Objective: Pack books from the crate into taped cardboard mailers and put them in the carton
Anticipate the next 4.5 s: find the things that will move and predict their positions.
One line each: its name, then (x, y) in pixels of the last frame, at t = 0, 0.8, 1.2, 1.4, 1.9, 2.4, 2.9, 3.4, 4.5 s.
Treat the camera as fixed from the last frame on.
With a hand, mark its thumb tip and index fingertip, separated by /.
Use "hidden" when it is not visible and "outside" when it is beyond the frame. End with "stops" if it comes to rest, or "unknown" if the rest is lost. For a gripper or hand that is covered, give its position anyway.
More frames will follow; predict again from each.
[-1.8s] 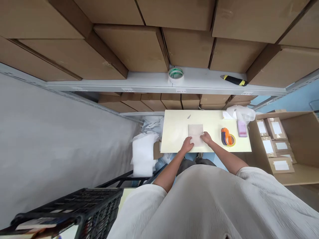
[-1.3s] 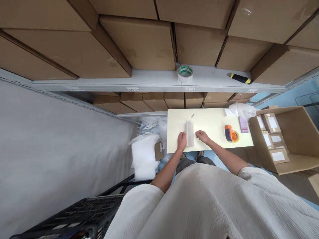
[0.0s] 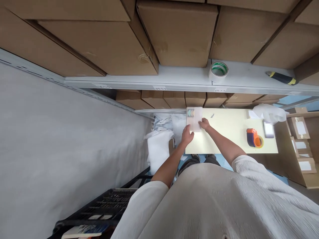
left hand: (192, 133)/(191, 125) (193, 138)/(192, 130) (197, 159)/(193, 150) (200, 176)/(195, 167) outside/(177, 238) outside outside outside unknown
right hand: (199, 122)/(199, 121) (206, 129)/(204, 127) (205, 147)/(202, 146) (204, 160)/(201, 160) (183, 226)/(180, 227) outside outside outside outside

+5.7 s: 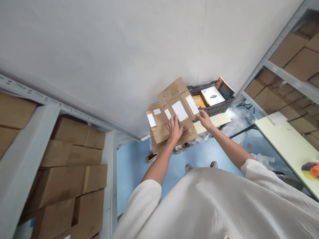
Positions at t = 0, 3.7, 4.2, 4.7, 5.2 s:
small cardboard mailer box with white labels: (179, 110) (284, 134) (299, 127) (308, 128) (306, 128)

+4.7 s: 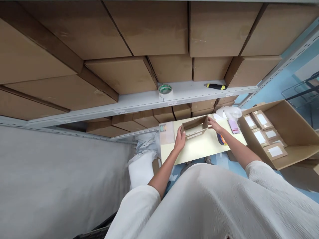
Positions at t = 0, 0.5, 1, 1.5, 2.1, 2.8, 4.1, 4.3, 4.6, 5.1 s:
small cardboard mailer box with white labels: (194, 127) (194, 124) (191, 124) (191, 126) (194, 128) (194, 129) (196, 133) stops
left hand: (184, 131)/(182, 127) (185, 132)/(183, 129) (181, 133)/(182, 131) (181, 134)/(181, 133) (184, 133)/(183, 130) (187, 136)/(186, 131) (189, 134)/(185, 127) (191, 136)/(191, 129) (196, 137)/(198, 131) (196, 137)/(197, 131)
right hand: (207, 123)/(204, 116) (203, 115)/(204, 116) (198, 116)/(201, 113) (200, 117)/(200, 112) (207, 126)/(204, 121) (206, 128)/(202, 120) (206, 130)/(204, 124) (206, 132)/(204, 126) (212, 133)/(211, 128) (219, 142)/(221, 141)

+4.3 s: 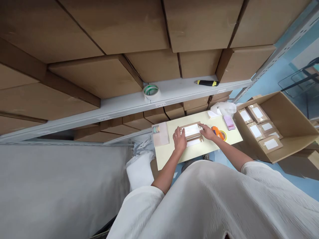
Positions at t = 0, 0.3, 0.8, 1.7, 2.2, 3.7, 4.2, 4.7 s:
orange and blue tape dispenser: (218, 133) (218, 133) (219, 134) (201, 123) (194, 124) (194, 128) (194, 127) (191, 127)
left hand: (185, 136)/(185, 129) (190, 137)/(192, 131) (190, 137)/(192, 131) (188, 139)/(192, 132) (185, 139)/(189, 132) (185, 131)/(179, 127) (172, 134)/(168, 132) unknown
right hand: (201, 131)/(198, 125) (207, 132)/(206, 127) (215, 140)/(217, 139) (205, 123)/(203, 122) (198, 128)/(199, 125) (201, 132)/(199, 126) (201, 129)/(200, 124) (199, 129)/(198, 125)

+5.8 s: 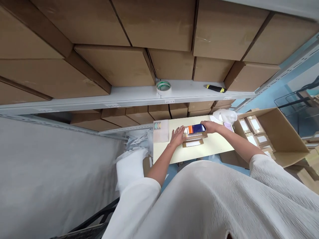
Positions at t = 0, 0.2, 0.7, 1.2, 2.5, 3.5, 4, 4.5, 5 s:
small cardboard mailer box with white labels: (193, 136) (194, 136) (196, 134) (198, 134) (198, 135) (196, 136) (193, 124) (193, 133) (193, 128)
orange and blue tape dispenser: (197, 129) (199, 129) (219, 127) (211, 130) hidden (220, 135) stops
left hand: (187, 138)/(186, 127) (187, 138)/(187, 128) (186, 138)/(186, 128) (187, 138)/(185, 128) (190, 141)/(187, 128) (189, 129)/(186, 127) (182, 129)/(180, 123) (183, 133)/(174, 128) (182, 129)/(171, 125)
right hand: (205, 133)/(202, 128) (206, 133)/(203, 128) (227, 130)/(224, 127) (218, 134)/(214, 129) unknown

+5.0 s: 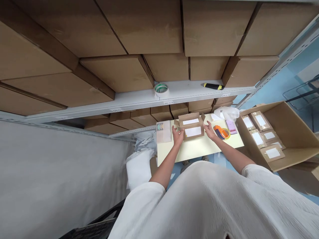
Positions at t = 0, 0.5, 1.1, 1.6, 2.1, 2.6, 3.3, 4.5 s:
small cardboard mailer box with white labels: (192, 127) (193, 129) (194, 131) (195, 133) (194, 134) (193, 136) stops
left hand: (182, 129)/(172, 125) (180, 131)/(174, 128) (179, 132)/(175, 129) (184, 133)/(187, 132) (187, 143)/(187, 142) (177, 138)/(178, 134) (163, 136)/(156, 134) (163, 135)/(157, 130)
right hand: (204, 124)/(206, 120) (209, 125)/(207, 124) (209, 126)/(207, 125) (207, 126)/(205, 127) (200, 136)/(197, 126) (200, 142)/(195, 126) stops

